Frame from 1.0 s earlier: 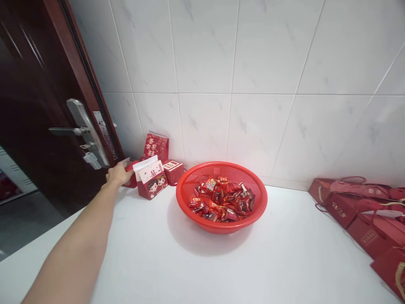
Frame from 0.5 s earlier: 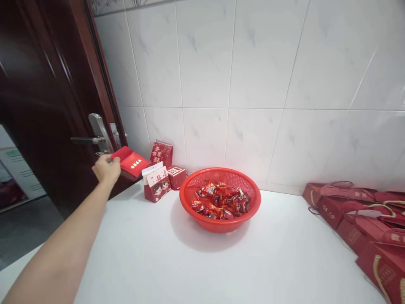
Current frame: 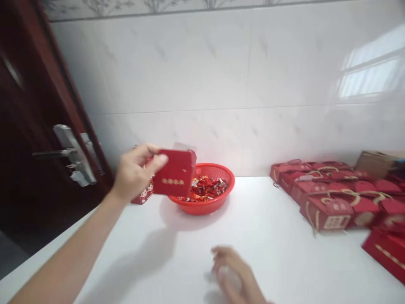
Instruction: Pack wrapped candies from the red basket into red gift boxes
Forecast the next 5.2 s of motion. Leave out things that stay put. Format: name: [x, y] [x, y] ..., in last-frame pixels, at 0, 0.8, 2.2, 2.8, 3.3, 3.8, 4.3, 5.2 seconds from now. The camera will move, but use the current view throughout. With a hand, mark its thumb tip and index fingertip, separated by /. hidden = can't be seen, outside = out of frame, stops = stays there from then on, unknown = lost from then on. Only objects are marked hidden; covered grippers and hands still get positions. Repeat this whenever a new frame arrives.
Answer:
red gift box with white lining: [173, 173] [229, 239] [211, 241] [206, 236] stops
left hand: [162, 157]/[161, 158] [236, 249]/[239, 261] [204, 227]/[201, 221] [204, 192]/[204, 188] [204, 198]/[206, 195] [204, 181]/[204, 175] [207, 203]/[211, 193] [203, 185]/[205, 186]

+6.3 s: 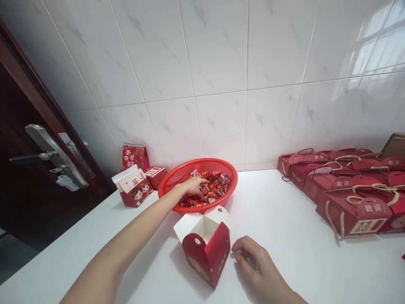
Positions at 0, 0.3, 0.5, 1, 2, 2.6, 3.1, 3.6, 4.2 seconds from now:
left hand: [201, 197]/[208, 185] [204, 192]/[202, 194] [204, 187]/[205, 187] [209, 193]/[210, 191] [202, 187]/[210, 184] [218, 185]/[218, 183] [196, 208]/[199, 205] [213, 181]/[211, 180] [222, 181]/[220, 174]
right hand: [240, 258]/[234, 258] [240, 257]/[234, 257] [240, 259]/[234, 259] [241, 260]/[234, 261] [241, 260]/[235, 264] [241, 261]/[236, 265] [241, 261]/[236, 266] [241, 261]/[236, 267] [239, 245]/[236, 239]

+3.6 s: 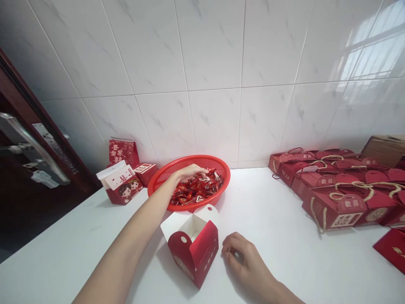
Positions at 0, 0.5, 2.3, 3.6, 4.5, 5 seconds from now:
handful of red wrapped candies: hidden [208, 172] [238, 245] [238, 243] [239, 248] [239, 248]
left hand: [205, 178]/[203, 178] [213, 178]/[212, 171] [208, 185]/[207, 179] [199, 179]/[197, 180] [201, 183]/[193, 184] [194, 186]/[193, 186]
right hand: [230, 256]/[225, 263] [229, 241]/[226, 235] [241, 235]/[230, 227] [241, 225]/[231, 224] [243, 226]/[232, 227] [242, 226]/[232, 228]

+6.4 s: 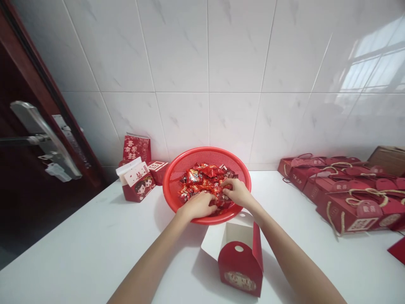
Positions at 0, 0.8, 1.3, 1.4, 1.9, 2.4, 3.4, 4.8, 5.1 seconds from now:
handful of red wrapped candies: [228, 187] [229, 186] [226, 186] [226, 185] [224, 180] [231, 176] [232, 175] [242, 171] [241, 171]
left hand: [214, 208]/[214, 211] [213, 201]/[218, 190] [209, 190]/[210, 181] [209, 188]/[210, 180] [217, 183]/[214, 179] [193, 170]/[193, 169] [193, 179]/[194, 181] [229, 201]/[236, 195] [206, 190]/[208, 186]
right hand: [225, 192]/[219, 189] [226, 193]/[220, 182] [223, 191]/[217, 181] [222, 185]/[216, 181] [225, 175]/[225, 175] [226, 171]/[227, 167] [232, 167]/[233, 167] [243, 164]/[244, 164] [241, 165]/[242, 164]

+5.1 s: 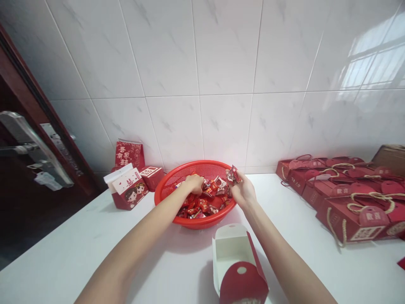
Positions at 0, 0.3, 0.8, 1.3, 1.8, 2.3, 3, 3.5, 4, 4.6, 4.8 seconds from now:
handful of red wrapped candies: [234, 177] [233, 176] [232, 177] [229, 178] [229, 177] [228, 176] [227, 177] [226, 176] [225, 176] [231, 196] [241, 213]
left hand: [199, 196]/[202, 192] [198, 184]/[198, 184] [206, 212]/[210, 206] [195, 191]/[204, 183] [201, 177]/[196, 184] [202, 193]/[199, 194] [191, 201]/[200, 199] [194, 204]/[201, 201] [205, 189]/[210, 184] [228, 197]/[228, 181] [233, 220]/[239, 197]
right hand: [234, 170]/[234, 169] [233, 170]/[234, 169] [233, 170]/[233, 170] [231, 171]/[233, 171] [231, 170]/[233, 171] [230, 168]/[232, 170] [230, 168]/[230, 170] [229, 169]/[231, 172] [228, 169]/[229, 170] [229, 185]/[231, 191] [235, 199]/[236, 205]

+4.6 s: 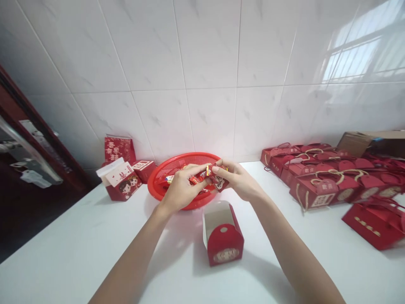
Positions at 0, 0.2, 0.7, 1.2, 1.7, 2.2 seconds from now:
handful of red wrapped candies: [215, 177] [222, 188] [220, 218] hidden hidden hidden
left hand: [213, 178]/[213, 166] [216, 194]/[222, 178] [200, 211]/[207, 209] [202, 208]/[203, 218] [213, 221]/[212, 206] [216, 237]/[218, 188]
right hand: [212, 167]/[214, 173] [215, 176]/[218, 182] [212, 205]/[206, 206] [222, 209]/[220, 211] [228, 212]/[225, 210] [227, 226]/[221, 196]

